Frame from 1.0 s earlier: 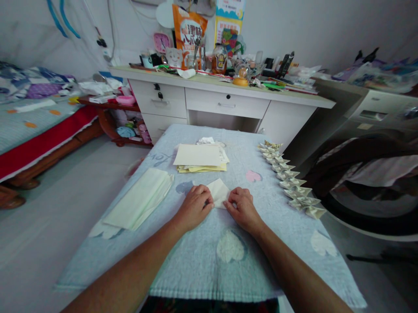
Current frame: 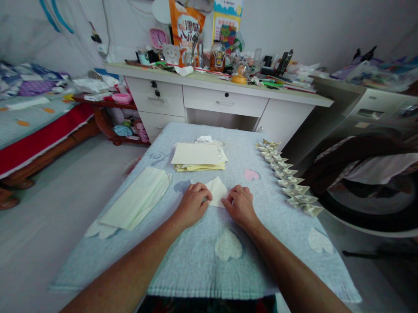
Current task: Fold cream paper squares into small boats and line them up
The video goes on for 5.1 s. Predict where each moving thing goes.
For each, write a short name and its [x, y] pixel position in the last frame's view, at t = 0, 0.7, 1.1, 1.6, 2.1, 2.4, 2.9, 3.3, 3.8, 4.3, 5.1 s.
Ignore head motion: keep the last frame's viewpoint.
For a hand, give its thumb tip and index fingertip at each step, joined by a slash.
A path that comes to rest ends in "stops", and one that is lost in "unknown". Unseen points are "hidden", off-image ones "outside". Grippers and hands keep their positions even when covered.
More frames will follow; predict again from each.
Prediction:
left hand: [207, 202]/[212, 202] [209, 203]/[211, 202] [209, 203]/[212, 202] [208, 204]/[217, 199] [208, 203]/[219, 198] [206, 202]/[218, 198] [210, 202]/[218, 197] [210, 203]/[221, 199] [211, 201]/[220, 199] [208, 202]/[220, 199] [208, 202]/[218, 196]
right hand: [224, 199]/[228, 206] [223, 199]/[228, 205] [224, 199]/[228, 205] [224, 199]/[228, 205] [224, 199]/[228, 205] [224, 199]/[228, 205] [224, 199]/[228, 205] [224, 199]/[228, 202] [218, 202]/[222, 194] [219, 203]/[229, 182] [233, 204]/[235, 184]

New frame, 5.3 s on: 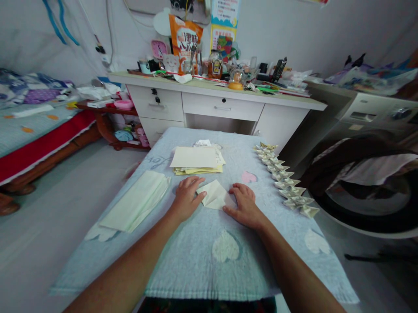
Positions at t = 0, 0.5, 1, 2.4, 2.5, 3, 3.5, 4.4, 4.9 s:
partly folded cream paper: [215, 196] [213, 196] [206, 179] [210, 195] stops
left hand: [204, 194]/[206, 182] [201, 195]/[206, 179] [199, 190]/[201, 180] [203, 209]/[206, 210] [204, 209]/[206, 210] [207, 200]/[204, 205] [205, 198]/[200, 204] stops
right hand: [224, 208]/[229, 193] [226, 209]/[227, 195] [225, 202]/[225, 189] [219, 208]/[216, 207] [219, 208]/[215, 206] [217, 204]/[216, 202] [218, 203]/[211, 203] [218, 208]/[209, 204] [217, 208]/[207, 201]

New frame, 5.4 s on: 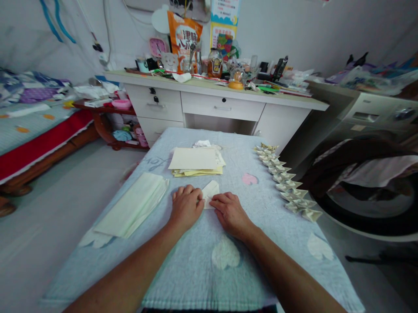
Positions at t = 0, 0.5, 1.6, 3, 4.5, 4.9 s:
partly folded cream paper: [208, 196] [209, 194] [208, 197] [210, 197] [212, 202] [216, 217]
left hand: [202, 201]/[202, 200] [204, 203]/[209, 199] [195, 206]/[209, 198] [194, 207]/[208, 202] [214, 205]/[212, 189] [211, 205]/[212, 194]
right hand: [216, 211]/[206, 204] [217, 211]/[207, 204] [213, 226]/[208, 211] [222, 201]/[223, 200] [225, 196]/[227, 199] [221, 203]/[222, 197]

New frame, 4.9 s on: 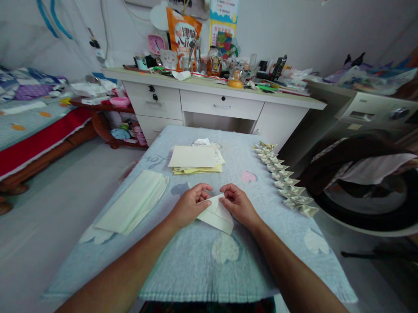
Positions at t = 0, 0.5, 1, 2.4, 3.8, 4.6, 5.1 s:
left hand: [211, 202]/[212, 191] [211, 209]/[217, 210] [212, 214]/[218, 213] [209, 212]/[219, 208] [207, 204]/[207, 199] [205, 206]/[211, 202] [206, 214]/[211, 209]
right hand: [221, 199]/[221, 194] [218, 201]/[218, 195] [224, 201]/[216, 198] [227, 217]/[219, 208] [219, 207]/[222, 202] [216, 207]/[209, 205] [212, 220]/[209, 205]

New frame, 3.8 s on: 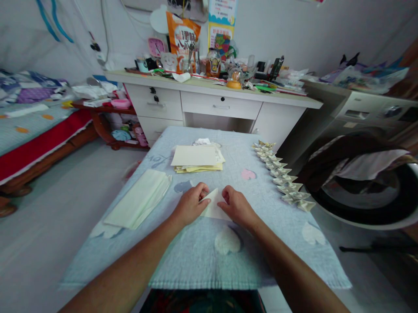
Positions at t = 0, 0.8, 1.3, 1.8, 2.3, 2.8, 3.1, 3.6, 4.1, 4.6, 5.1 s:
left hand: [209, 201]/[208, 196] [207, 203]/[212, 199] [208, 210]/[212, 205] [207, 212]/[210, 206] [201, 209]/[206, 207] [207, 205]/[212, 207] [206, 207]/[208, 208] [205, 204]/[203, 208] [209, 208]/[210, 205] [211, 204]/[210, 206] [210, 207]/[215, 203]
right hand: [220, 203]/[223, 199] [217, 203]/[211, 202] [214, 215]/[211, 202] [215, 212]/[213, 202] [218, 206]/[213, 206] [216, 207]/[211, 203] [214, 205]/[210, 206] [216, 203]/[216, 204] [217, 203]/[218, 203] [222, 202]/[222, 203] [222, 203]/[222, 203]

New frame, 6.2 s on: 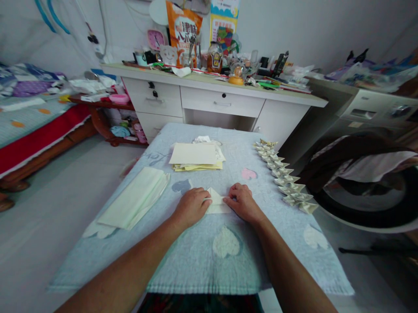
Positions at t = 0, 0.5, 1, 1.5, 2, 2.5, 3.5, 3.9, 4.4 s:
partly folded cream paper: [217, 203] [216, 203] [216, 204] [216, 203] [206, 203] stops
left hand: [211, 201]/[210, 203] [207, 201]/[209, 200] [204, 202]/[213, 201] [203, 202]/[214, 204] [201, 202]/[211, 193] [196, 203]/[206, 194] [196, 204]/[194, 198] stops
right hand: [225, 199]/[228, 203] [225, 199]/[228, 202] [225, 199]/[228, 202] [231, 193]/[227, 192] [214, 205]/[209, 207] [206, 223]/[203, 208] [204, 225]/[202, 208] [203, 228]/[200, 207] [213, 230]/[209, 209]

